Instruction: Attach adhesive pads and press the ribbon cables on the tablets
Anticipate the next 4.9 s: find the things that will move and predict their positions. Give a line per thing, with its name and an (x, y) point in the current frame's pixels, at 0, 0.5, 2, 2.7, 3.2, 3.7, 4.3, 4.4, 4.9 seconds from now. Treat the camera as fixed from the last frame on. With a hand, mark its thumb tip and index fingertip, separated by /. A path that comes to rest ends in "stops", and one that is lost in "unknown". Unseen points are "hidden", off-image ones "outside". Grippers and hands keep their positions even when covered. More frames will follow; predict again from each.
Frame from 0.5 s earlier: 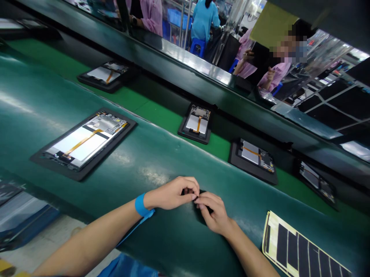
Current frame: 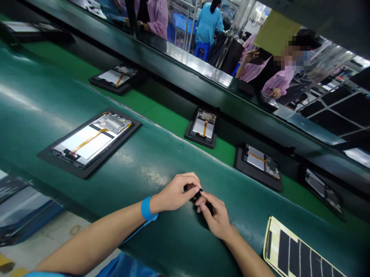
open tablet on black foam tray: (203, 127) (203, 127) (213, 129) (222, 145) (241, 196) (217, 196) (212, 195) (211, 201) (217, 208)
small black adhesive pad: (201, 190) (199, 184) (191, 160) (192, 161) (193, 161) (187, 155) (191, 156) (195, 161) (200, 167)
left hand: (199, 188)/(200, 193) (196, 182)/(196, 188) (189, 171)/(187, 162) unknown
right hand: (203, 205)/(200, 193) (206, 202)/(204, 188) (227, 139)/(225, 140) (235, 151)/(236, 155) (259, 229)/(250, 215) (189, 274)/(179, 253) (227, 184)/(229, 174) (229, 192)/(231, 181) (195, 212)/(196, 195)

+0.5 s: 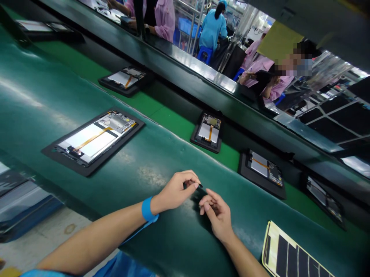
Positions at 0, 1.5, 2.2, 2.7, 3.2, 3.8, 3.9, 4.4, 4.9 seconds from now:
open tablet on black foam tray: (208, 132) (215, 132) (223, 148) (241, 200) (217, 198) (212, 198) (212, 204) (218, 211) (219, 210)
small black adhesive pad: (201, 186) (193, 162) (194, 163) (195, 163) (190, 156) (193, 158) (197, 163) (202, 169) (203, 171)
left hand: (198, 184)/(198, 190) (192, 172)/(189, 164) unknown
right hand: (207, 204)/(205, 191) (229, 142)/(227, 144) (236, 155)/(237, 158) (259, 233)/(250, 219) (189, 276)/(180, 255) (228, 187)/(230, 177) (229, 195)/(231, 184) (195, 214)/(197, 197) (197, 213)/(200, 195)

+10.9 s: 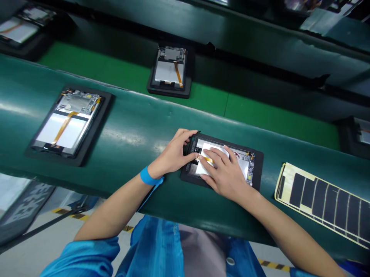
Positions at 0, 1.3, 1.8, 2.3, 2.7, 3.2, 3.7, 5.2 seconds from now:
open tablet on black foam tray: (223, 164) (218, 167) (218, 167) (218, 167) (219, 167) (220, 166) (220, 165) (320, 113)
small black adhesive pad: (199, 132) (204, 137) (202, 138) (211, 132) (196, 154) (195, 155) (196, 152) hidden
left hand: (197, 153)/(199, 133) (194, 164)/(204, 139) (194, 166)/(206, 141) (196, 157)/(204, 134) (184, 158)/(193, 156) (184, 164)/(195, 161) (185, 166)/(198, 160) (189, 154)/(194, 138)
right hand: (201, 174)/(199, 158) (210, 134)/(209, 138) (206, 137)/(206, 140) (213, 134)/(213, 138) (199, 161)/(199, 163) (200, 155)/(199, 157) (202, 151)/(198, 147) (248, 108)/(249, 106)

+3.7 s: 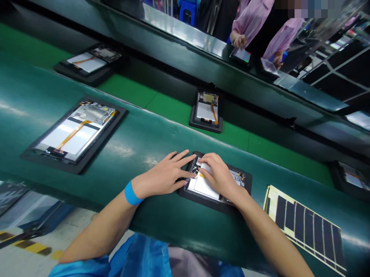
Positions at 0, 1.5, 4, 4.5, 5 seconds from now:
open tablet on black foam tray: (216, 183) (324, 155) stops
open tablet on black foam tray: (207, 110) (207, 110) hidden (223, 182) (217, 180)
left hand: (185, 181)/(197, 177) (189, 171)/(195, 156) unknown
right hand: (201, 168)/(198, 165) (240, 136)/(240, 134) unknown

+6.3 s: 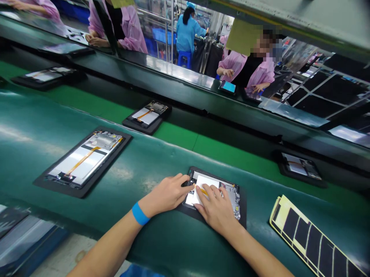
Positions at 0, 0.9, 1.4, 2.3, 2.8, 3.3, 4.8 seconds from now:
right hand: (196, 203)/(196, 187) (199, 201)/(196, 189) (203, 197)/(195, 189) (205, 195)/(196, 190) (202, 199)/(195, 189) (202, 200)/(196, 189) (230, 215)/(225, 201)

